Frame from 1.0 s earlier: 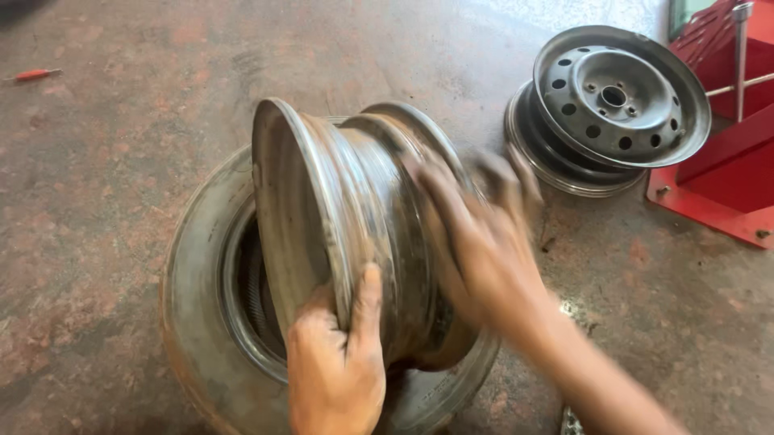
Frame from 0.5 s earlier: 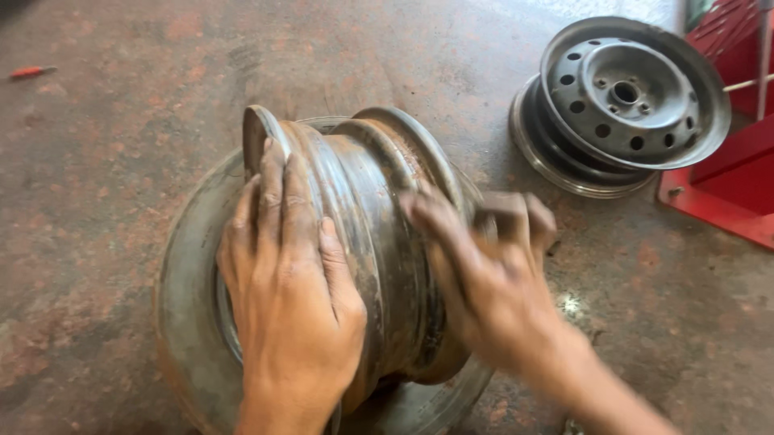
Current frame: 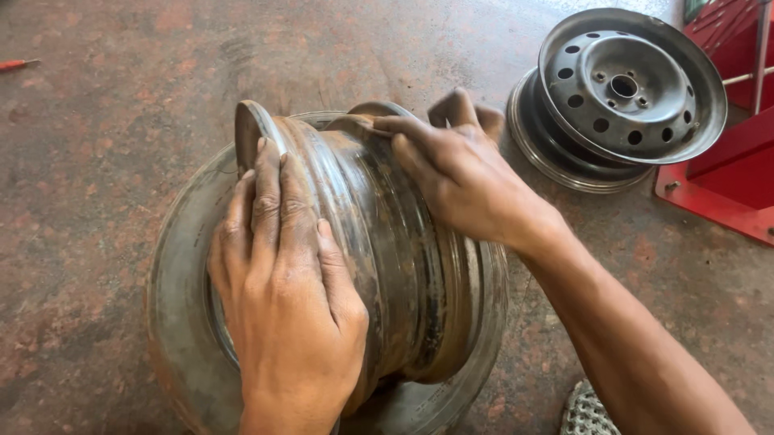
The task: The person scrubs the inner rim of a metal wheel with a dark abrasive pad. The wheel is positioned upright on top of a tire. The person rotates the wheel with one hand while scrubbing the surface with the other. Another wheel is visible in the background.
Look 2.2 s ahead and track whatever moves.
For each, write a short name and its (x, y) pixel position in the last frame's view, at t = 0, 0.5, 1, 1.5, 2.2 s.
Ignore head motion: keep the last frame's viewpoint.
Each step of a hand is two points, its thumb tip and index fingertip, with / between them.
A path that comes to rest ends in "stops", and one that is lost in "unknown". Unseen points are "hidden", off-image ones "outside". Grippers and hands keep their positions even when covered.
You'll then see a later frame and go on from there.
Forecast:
rusty steel wheel rim: (360, 242) (357, 244) (356, 245) (315, 248) (327, 243)
small dark abrasive pad: (375, 126) (408, 196) (439, 302) (349, 169) (457, 338)
left hand: (323, 232)/(288, 162) (326, 236)/(289, 163) (334, 279)/(268, 229) (240, 226)/(262, 248) (263, 238)/(255, 213)
right hand: (406, 168)/(387, 144) (421, 241)/(406, 183) (453, 341)/(452, 296) (390, 229)/(366, 180) (496, 355)/(474, 328)

